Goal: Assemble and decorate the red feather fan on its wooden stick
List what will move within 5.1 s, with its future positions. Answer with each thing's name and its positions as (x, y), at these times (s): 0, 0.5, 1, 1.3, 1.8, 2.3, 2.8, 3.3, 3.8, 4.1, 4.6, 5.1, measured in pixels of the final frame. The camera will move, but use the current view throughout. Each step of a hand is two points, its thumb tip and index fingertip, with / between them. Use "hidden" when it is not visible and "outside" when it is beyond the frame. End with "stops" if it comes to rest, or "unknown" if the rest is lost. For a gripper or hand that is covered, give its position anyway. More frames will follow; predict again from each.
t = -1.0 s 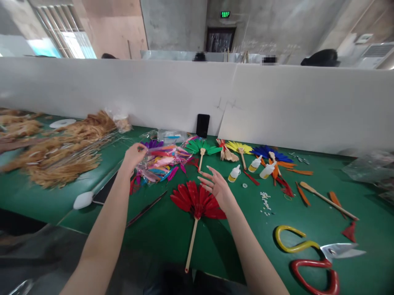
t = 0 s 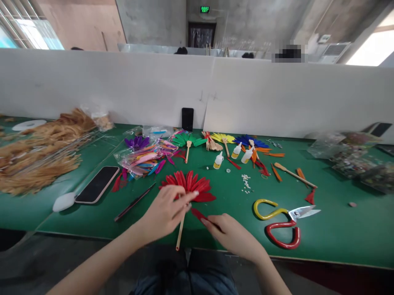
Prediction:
single red feather: (199, 216) (158, 182) (187, 170) (187, 171) (185, 169) (189, 177) (190, 180) stops
left hand: (187, 203)/(195, 192) (168, 188)/(163, 194) (193, 174)/(184, 178) (193, 176)/(184, 179) (191, 173)/(183, 177) (191, 174)/(183, 178) (190, 169)/(189, 169) (186, 164)/(184, 168) (188, 172)/(185, 172) (188, 167)/(185, 170) (187, 171)/(186, 172) (185, 164)/(186, 166)
right hand: (204, 218)/(210, 237) (205, 216)/(207, 222) (192, 223)/(189, 209) (184, 222)/(189, 195) (181, 216)/(186, 191) (180, 217)/(185, 193) (180, 216)/(183, 192) (182, 215)/(184, 193) (181, 216)/(184, 193) (183, 213)/(187, 191) (187, 211)/(187, 193) (191, 209)/(192, 194)

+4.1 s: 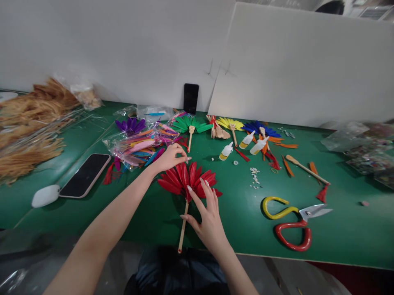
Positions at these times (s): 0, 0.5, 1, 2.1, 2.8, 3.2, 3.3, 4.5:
single red feather: (193, 174) (193, 174) (193, 174) (193, 174) (191, 165) (178, 149) (181, 151) (189, 167)
left hand: (191, 159)/(187, 162) (189, 164)/(188, 164) (187, 156)/(188, 157) (180, 149)/(180, 157) (191, 159)/(194, 169) (185, 154)/(184, 155) (188, 157)/(185, 154) (195, 167)/(189, 167)
right hand: (186, 213)/(189, 189) (190, 210)/(190, 191) (195, 209)/(195, 193) (185, 200)/(190, 203) (188, 194)/(190, 201) (197, 199)/(201, 192) (202, 202)/(200, 199) (185, 214)/(192, 187)

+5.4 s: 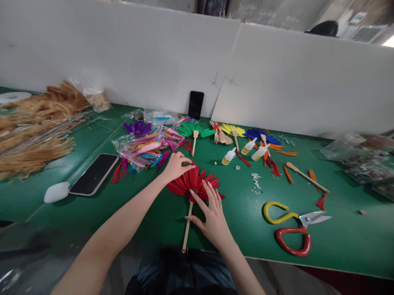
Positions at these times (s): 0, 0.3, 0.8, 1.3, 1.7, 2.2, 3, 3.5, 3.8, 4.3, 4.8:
left hand: (195, 167)/(192, 165) (188, 157)/(189, 158) (188, 159)/(190, 159) (194, 163)/(192, 164) (193, 165)/(190, 166) (194, 165)/(191, 166) (194, 165)/(191, 167) (194, 166)/(190, 168) (194, 166)/(190, 168) (192, 161)/(192, 164) (189, 157)/(191, 157)
right hand: (189, 215)/(192, 191) (189, 215)/(193, 190) (189, 214)/(193, 190) (188, 214)/(192, 190) (196, 208)/(198, 188) (190, 219)/(194, 195) unknown

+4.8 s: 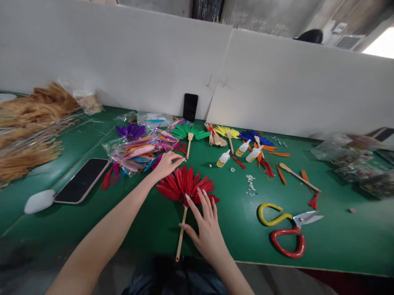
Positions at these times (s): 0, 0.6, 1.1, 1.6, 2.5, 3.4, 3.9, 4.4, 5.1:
left hand: (184, 160)/(186, 160) (197, 167)/(194, 169) (192, 166)/(189, 167) (191, 167)/(188, 169) (189, 164)/(187, 166) (189, 166)/(187, 168) (189, 167)/(188, 168) (191, 165)/(191, 165) (186, 161)/(187, 159)
right hand: (185, 223)/(188, 198) (206, 192)/(205, 182) (196, 173)/(193, 171) (196, 174)/(194, 175) (196, 174)/(191, 170) (190, 197)/(190, 181) (191, 196)/(187, 183) (203, 184)/(198, 175) (193, 210)/(189, 192)

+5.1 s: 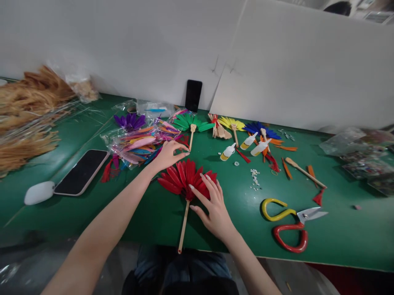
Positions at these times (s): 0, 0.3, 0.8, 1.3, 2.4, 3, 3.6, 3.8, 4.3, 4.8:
left hand: (188, 154)/(188, 152) (186, 154)/(188, 152) (188, 157)/(188, 158) (191, 161)/(187, 161) (192, 163)/(187, 163) (192, 164)/(187, 164) (192, 164)/(187, 165) (191, 164)/(185, 164) (197, 156)/(194, 157) (199, 167)/(191, 166)
right hand: (194, 205)/(191, 187) (191, 212)/(189, 191) (190, 211)/(189, 190) unknown

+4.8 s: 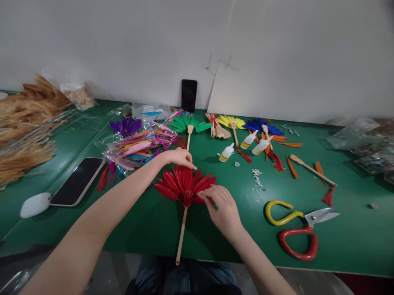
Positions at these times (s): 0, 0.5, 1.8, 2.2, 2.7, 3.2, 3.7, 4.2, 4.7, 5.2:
left hand: (197, 170)/(189, 169) (194, 218)/(203, 197) unknown
right hand: (203, 195)/(199, 197) (197, 168)/(194, 168) (192, 159)/(195, 165) (190, 166)/(193, 171) (193, 170)/(193, 172) (197, 170)/(197, 173) (199, 171)/(198, 173) stops

